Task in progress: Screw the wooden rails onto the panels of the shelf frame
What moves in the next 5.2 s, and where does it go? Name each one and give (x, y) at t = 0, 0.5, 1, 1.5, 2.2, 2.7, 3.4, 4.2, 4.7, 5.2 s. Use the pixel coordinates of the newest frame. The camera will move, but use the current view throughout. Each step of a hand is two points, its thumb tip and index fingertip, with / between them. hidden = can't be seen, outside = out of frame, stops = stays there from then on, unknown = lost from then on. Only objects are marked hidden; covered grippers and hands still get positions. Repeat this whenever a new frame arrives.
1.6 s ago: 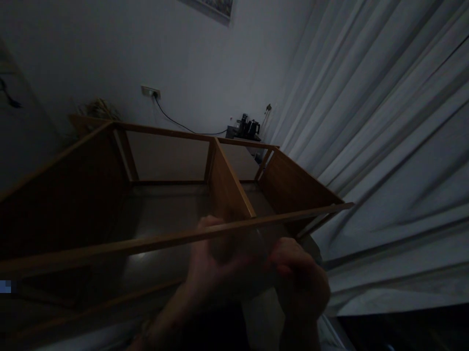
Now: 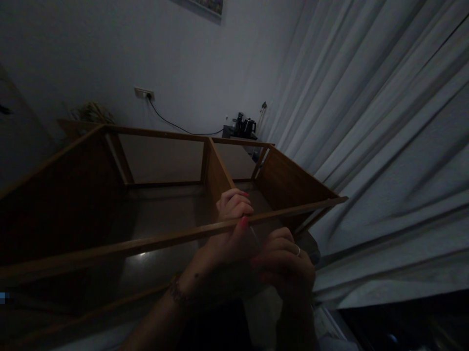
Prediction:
right hand: (256, 275)/(252, 262) (252, 261)/(253, 257) (273, 257)/(269, 247) (267, 257)/(258, 241) (253, 271)/(243, 259) (272, 243)/(271, 230) (268, 252)/(276, 231) (249, 263)/(250, 250) (260, 262)/(243, 238) (274, 247)/(271, 238)

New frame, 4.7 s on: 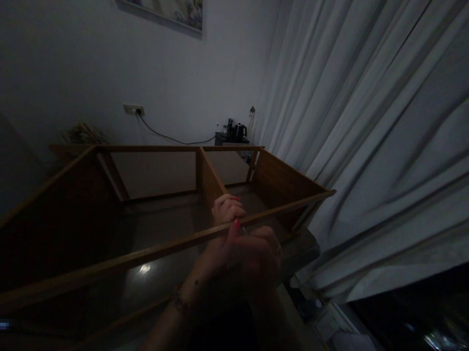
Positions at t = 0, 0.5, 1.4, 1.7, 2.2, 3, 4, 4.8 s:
right hand: (253, 260)/(237, 240) (266, 244)/(263, 237) (258, 263)/(240, 263) (265, 270)/(233, 244) (254, 258)/(241, 252) (266, 243)/(262, 237) (259, 250)/(265, 248) (259, 245)/(254, 259)

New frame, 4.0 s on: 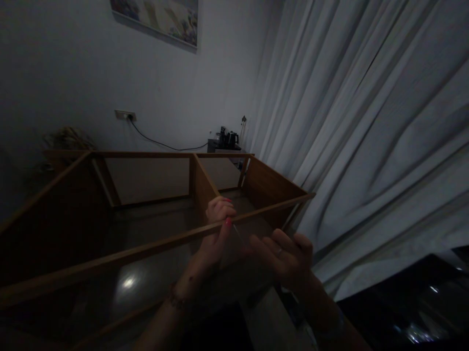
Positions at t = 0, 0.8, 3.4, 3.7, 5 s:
metal hex key: (237, 232) (240, 233) hidden (106, 283) hidden
left hand: (227, 218)/(236, 222) (227, 219)/(236, 220) outside outside (69, 245)/(64, 242)
right hand: (248, 244)/(253, 243) (248, 240)/(244, 254) unknown

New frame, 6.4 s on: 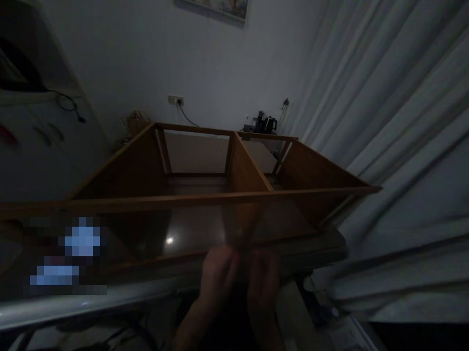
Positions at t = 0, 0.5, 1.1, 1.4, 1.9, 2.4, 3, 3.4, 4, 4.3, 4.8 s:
small dark screw: hidden hidden (241, 262) (244, 268) (250, 267) (252, 251) (244, 252) (244, 254) hidden hidden hidden
left hand: (234, 254)/(237, 261) (249, 265)/(240, 282) (245, 264)/(236, 261) (248, 271)/(245, 257) (253, 264)/(253, 260) (242, 254)/(237, 242) (241, 249)/(239, 244) (237, 250)/(235, 249) (240, 253)/(232, 255) (240, 254)/(233, 254) (238, 262)/(238, 252)
right hand: (259, 261)/(254, 258) (254, 275)/(249, 272) (240, 271)/(235, 267) (240, 275)/(238, 273) (250, 273)/(249, 272) (256, 256)/(254, 254) (248, 254)/(245, 254) (247, 259)/(245, 259) (250, 258)/(247, 256) (246, 255)/(252, 241) (246, 253)/(250, 248)

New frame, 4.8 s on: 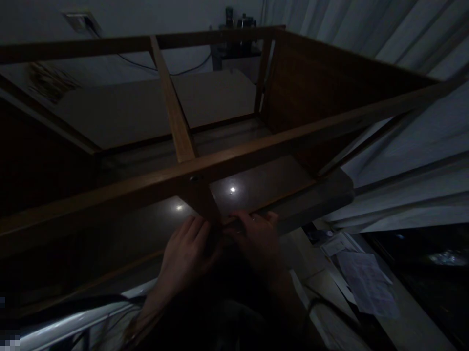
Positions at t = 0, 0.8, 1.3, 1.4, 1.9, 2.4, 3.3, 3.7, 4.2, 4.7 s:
left hand: (216, 238)/(215, 226) (218, 230)/(217, 223) (220, 229)/(218, 222) (220, 229)/(219, 223) (221, 230)/(219, 224) (221, 229)/(219, 224) (213, 243)/(211, 230) (248, 259)/(247, 249) (240, 254)/(248, 249) (217, 247)/(218, 245)
right hand: (224, 226)/(229, 218) (258, 232)/(259, 222) (246, 237)/(244, 240) (240, 241)/(236, 245) (236, 247)/(230, 249) (234, 252)/(226, 249) (235, 254)/(225, 251) (240, 246)/(234, 247) (239, 246)/(237, 244) (239, 248)/(235, 248)

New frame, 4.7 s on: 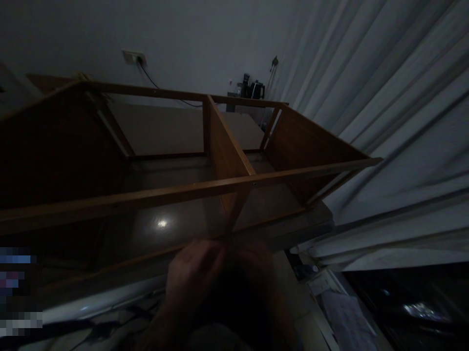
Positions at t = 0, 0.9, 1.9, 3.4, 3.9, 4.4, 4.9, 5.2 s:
left hand: (223, 252)/(222, 253) (225, 239)/(228, 234) (225, 243)/(226, 233) unknown
right hand: (239, 258)/(234, 259) (234, 258)/(234, 260) (237, 259)/(235, 262) (237, 258)/(232, 269) (236, 259)/(231, 267) (235, 262)/(234, 257) (239, 264)/(230, 255) (237, 262)/(230, 258)

